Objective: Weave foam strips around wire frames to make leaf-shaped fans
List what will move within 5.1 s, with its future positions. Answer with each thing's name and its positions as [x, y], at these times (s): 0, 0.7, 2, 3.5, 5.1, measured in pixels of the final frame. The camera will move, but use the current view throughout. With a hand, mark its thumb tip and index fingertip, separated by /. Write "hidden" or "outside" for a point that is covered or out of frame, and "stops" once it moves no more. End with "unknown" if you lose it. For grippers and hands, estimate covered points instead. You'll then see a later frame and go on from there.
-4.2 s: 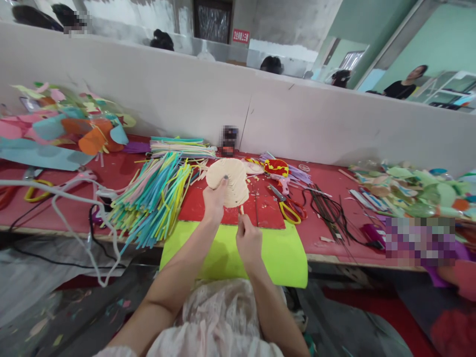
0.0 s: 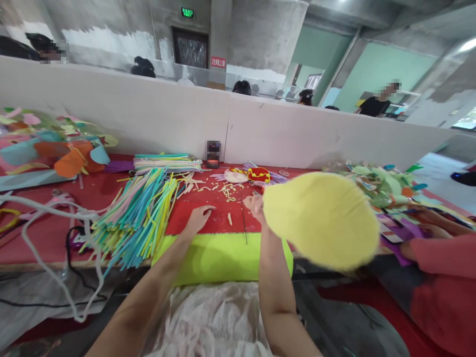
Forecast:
pale yellow woven fan with wire stem: [324, 220] [246, 179] [217, 160] [219, 154] [212, 231]
left hand: [211, 213]/[212, 207] [213, 208]/[216, 205] [215, 175]/[214, 166] [217, 172]/[216, 164] [211, 201]/[209, 190]
right hand: [251, 198]/[249, 208] [250, 196]/[247, 199] unknown

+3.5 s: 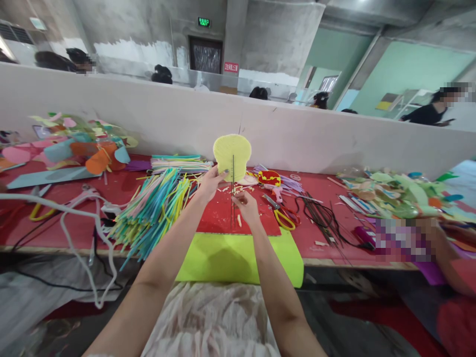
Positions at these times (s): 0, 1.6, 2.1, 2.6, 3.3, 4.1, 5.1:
pale yellow woven fan with wire stem: [232, 157] [222, 230] [218, 215] [243, 161] [234, 160] [218, 164] [221, 154]
left hand: [229, 173]/[229, 166] [222, 202]/[220, 192] unknown
right hand: [234, 197]/[235, 198] [273, 227]/[267, 231] [263, 216]/[260, 219] [267, 194]/[265, 201] [254, 192]/[251, 194] [242, 204]/[239, 206] [253, 212]/[254, 219]

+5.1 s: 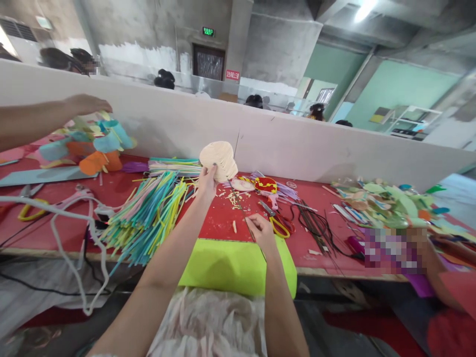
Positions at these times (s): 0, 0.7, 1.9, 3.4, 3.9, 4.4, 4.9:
pale yellow woven fan with wire stem: [219, 161] [213, 159] [225, 171] [222, 170] [225, 176] [228, 176] [219, 175]
left hand: [216, 165]/[213, 162] [214, 167]/[213, 163] [223, 177]/[224, 175] [225, 174]/[223, 170] [217, 169]/[216, 164] [220, 168]/[221, 167] [215, 172]/[214, 172]
right hand: [247, 220]/[248, 226] [240, 222]/[238, 226] [255, 222]/[256, 218] [235, 220]/[233, 227] [242, 220]/[242, 231] [244, 221]/[244, 229] [246, 202]/[246, 207]

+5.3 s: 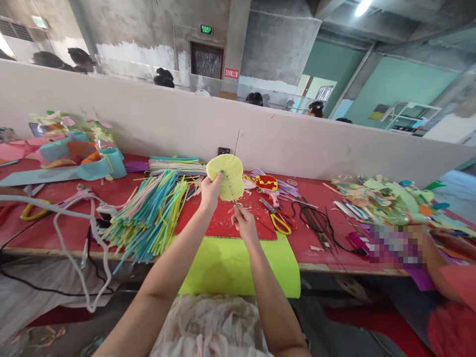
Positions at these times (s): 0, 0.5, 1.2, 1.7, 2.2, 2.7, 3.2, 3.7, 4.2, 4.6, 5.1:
pale yellow woven fan with wire stem: [227, 177] [233, 179] [232, 181] [229, 180] [229, 180] [227, 180] [227, 182] [222, 171] [233, 185] [236, 195] hidden
left hand: [223, 173]/[222, 174] [228, 174]/[227, 175] [226, 176]/[226, 177] [224, 178]/[224, 176] [226, 178]/[225, 177] [223, 179]/[223, 177] [223, 179]/[223, 177] [218, 175]/[220, 172] [192, 168]/[214, 166] stops
right hand: [235, 208]/[229, 213] [240, 215]/[243, 220] [241, 215]/[236, 221] [239, 213]/[241, 219] [238, 211]/[235, 220] [239, 212]/[235, 217] [234, 213]/[236, 221] [231, 209]/[228, 210] [263, 207]/[262, 211] [266, 209]/[265, 212] unknown

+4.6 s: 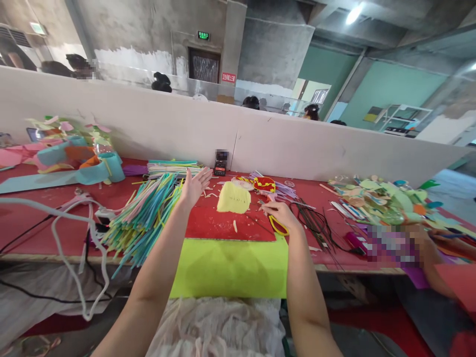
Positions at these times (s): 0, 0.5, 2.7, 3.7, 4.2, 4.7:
pale yellow woven fan with wire stem: [234, 197] hidden [218, 198] [222, 188] stops
red fan with yellow trim and flowers: [264, 183] [264, 183] [260, 175] [236, 182] [234, 182] [249, 185]
left hand: [189, 168]/[209, 167] [192, 169]/[211, 168] [210, 203]/[210, 201] [229, 186]/[226, 183] [222, 181]/[222, 178] [201, 174]/[214, 174]

